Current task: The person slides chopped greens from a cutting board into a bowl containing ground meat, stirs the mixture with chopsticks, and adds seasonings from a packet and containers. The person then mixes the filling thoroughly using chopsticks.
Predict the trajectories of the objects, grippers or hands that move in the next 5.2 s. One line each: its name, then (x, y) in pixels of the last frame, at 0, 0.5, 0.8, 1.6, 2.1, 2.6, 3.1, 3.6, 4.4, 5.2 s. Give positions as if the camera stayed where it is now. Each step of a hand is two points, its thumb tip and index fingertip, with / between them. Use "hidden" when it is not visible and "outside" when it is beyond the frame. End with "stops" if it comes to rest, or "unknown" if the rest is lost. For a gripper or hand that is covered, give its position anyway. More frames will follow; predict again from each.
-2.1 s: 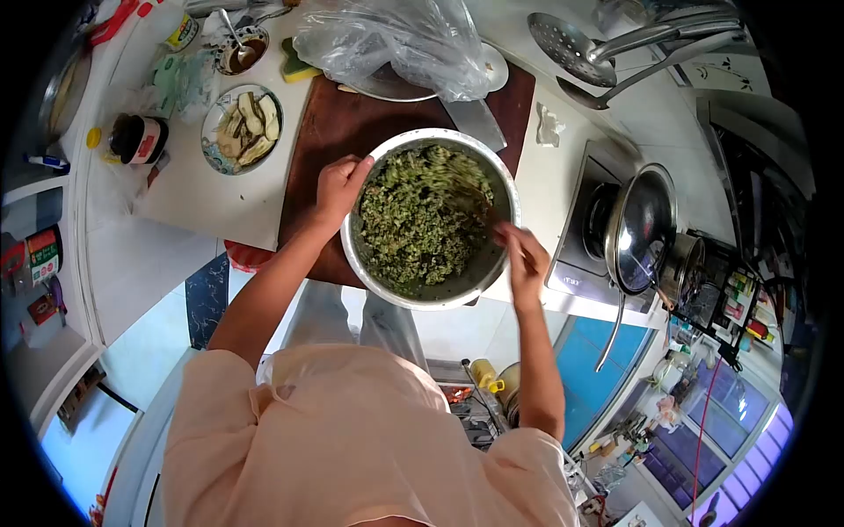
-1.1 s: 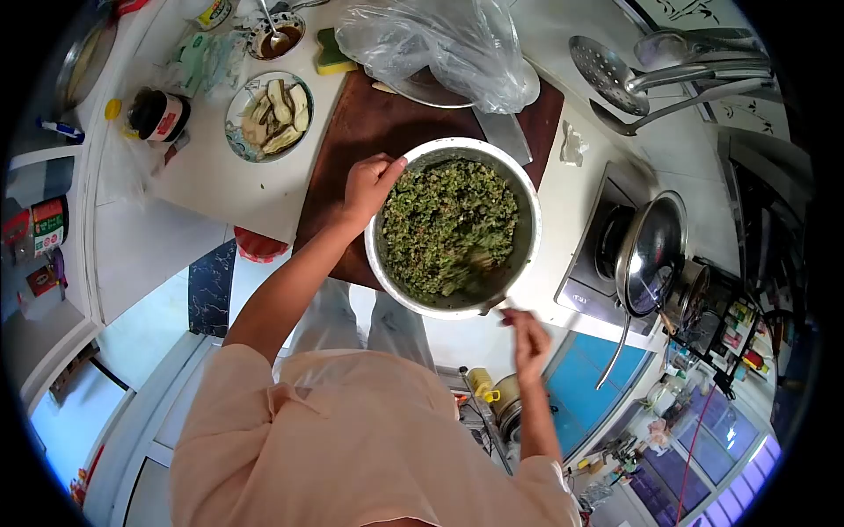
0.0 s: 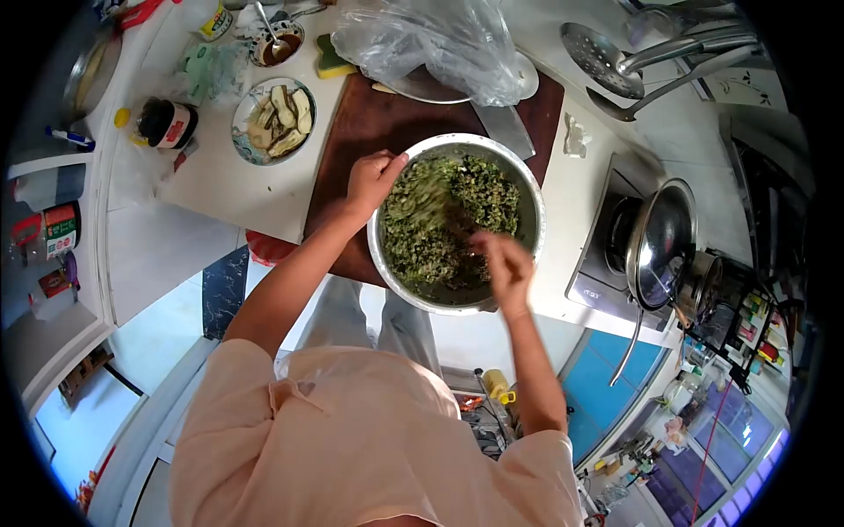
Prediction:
brown wooden chopstick: (470, 238) (517, 242) (455, 260) (455, 252) (498, 261) (491, 282) (481, 282) (488, 265) (472, 303) (478, 289)
brown wooden chopstick: (467, 241) (514, 245) (452, 262) (453, 255) (495, 261) (487, 275) (416, 238) (422, 253) (408, 239) (406, 234)
left hand: (405, 160)/(394, 172) (407, 157)/(395, 168) (406, 159)/(397, 171) (406, 158)/(394, 171) (442, 264)/(439, 258) (461, 278)/(472, 287) (407, 240)/(409, 249) (401, 267)/(396, 262) (391, 252)/(390, 243) (387, 248)/(391, 241)
right hand: (487, 244)/(480, 241) (534, 246)/(524, 242) (478, 277)/(472, 271) (472, 264)/(465, 260) (505, 289)/(503, 276) (472, 314)/(489, 297) (499, 307)/(489, 295) (509, 279)/(498, 269) (492, 328)/(486, 316) (489, 310)/(484, 298)

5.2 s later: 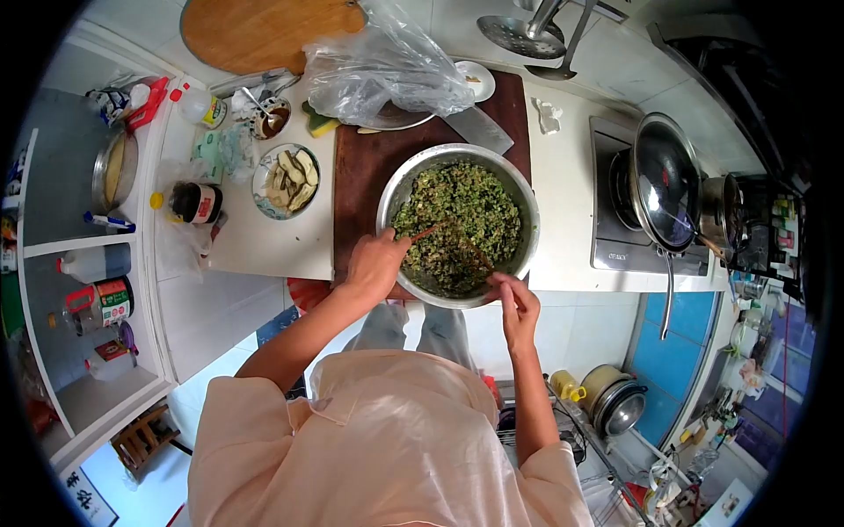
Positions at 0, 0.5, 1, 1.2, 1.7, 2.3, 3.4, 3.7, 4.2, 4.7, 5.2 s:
brown wooden chopstick: (487, 270) (487, 259) (498, 264) (511, 250) (510, 240) (532, 250) (497, 271) (491, 267) (506, 277) (572, 284) (568, 278)
brown wooden chopstick: (410, 238) (432, 265) (413, 248) (427, 244) (440, 252) (430, 257) (413, 242) (424, 240) (503, 278) (569, 286) (566, 279)
left hand: (397, 254)/(400, 248) (402, 287)/(412, 274) (390, 271)/(400, 258) (399, 274)/(405, 258) (413, 278)/(421, 263) (410, 280)/(417, 266) (393, 261)/(393, 254) (404, 265)/(408, 254) (433, 252)/(429, 229) (379, 198)/(377, 194) (384, 204)/(381, 200)
right hand: (502, 285)/(495, 277) (504, 275)/(500, 266) (516, 279)/(511, 269) (534, 264)/(530, 254) (533, 251)/(529, 243) (560, 256)/(554, 255) (507, 297)/(506, 286) (497, 288)/(499, 275) (500, 276)/(503, 267) (583, 304)/(582, 292) (578, 294)/(575, 282)

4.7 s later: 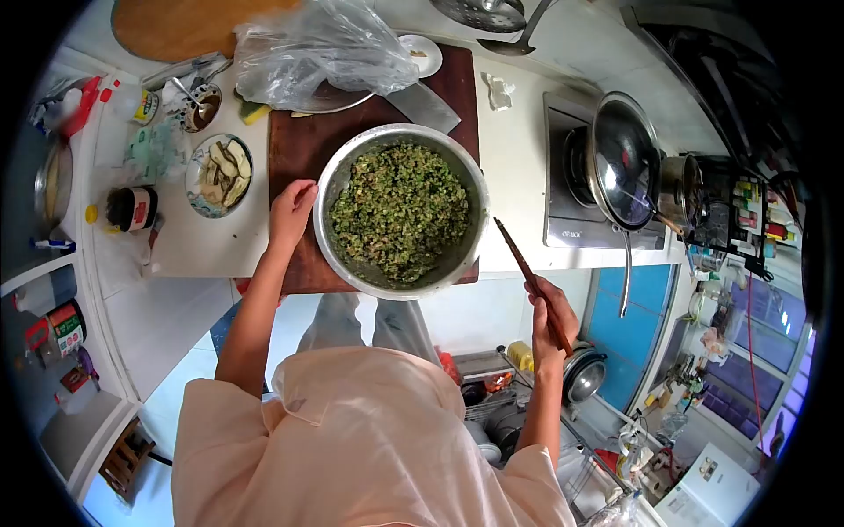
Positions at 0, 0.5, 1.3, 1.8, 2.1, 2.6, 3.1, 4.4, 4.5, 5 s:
brown wooden chopstick: (527, 274) (523, 267) (510, 227) (520, 246) (483, 254) (513, 241) (492, 243) (443, 297) (458, 267) (386, 309)
brown wooden chopstick: (525, 275) (521, 268) (509, 230) (519, 247) (481, 256) (512, 244) (488, 245) (442, 299) (456, 270) (384, 310)
left hand: (315, 188)/(313, 184) (321, 194)/(318, 189) (335, 163)/(324, 176) (336, 163)/(326, 177) (336, 163)/(327, 177) (342, 157)/(331, 173) (342, 158)/(333, 171) (327, 166)/(330, 175) (313, 172)/(325, 186) (309, 208)/(317, 214)
right hand: (541, 294)/(539, 282) (534, 284)/(531, 271) (524, 241)/(521, 228) (536, 253)/(532, 246) (494, 261)/(491, 254) (525, 250)/(522, 243) (501, 254)/(496, 244) (456, 306)/(451, 299) (472, 280)/(467, 271) (401, 328)/(395, 315)

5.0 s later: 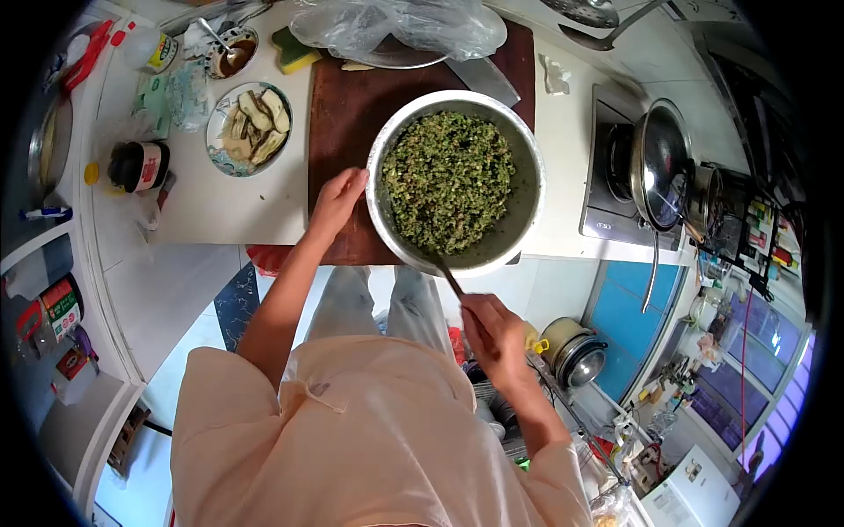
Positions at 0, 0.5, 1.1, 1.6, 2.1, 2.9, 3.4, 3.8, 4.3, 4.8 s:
brown wooden chopstick: (458, 292) (461, 267) (441, 203) (447, 186) (496, 165) (485, 165) (516, 173) (516, 177) (510, 242) (487, 253)
brown wooden chopstick: (455, 294) (459, 269) (439, 206) (445, 189) (494, 168) (483, 169) (514, 177) (514, 180) (508, 245) (485, 256)
left hand: (363, 172)/(368, 179) (381, 220)/(382, 221) (358, 170)/(367, 174) (360, 168)/(366, 175) (364, 156)/(366, 165) (366, 155)/(367, 162) stops
right hand: (472, 314)/(468, 300) (473, 280)/(467, 270) (460, 220)/(457, 215) (469, 199)/(466, 197) (516, 166)/(507, 166) (499, 168)/(490, 164) (532, 170)/(522, 165) (522, 174)/(511, 171) (524, 247)/(515, 244) (497, 249)/(488, 249)

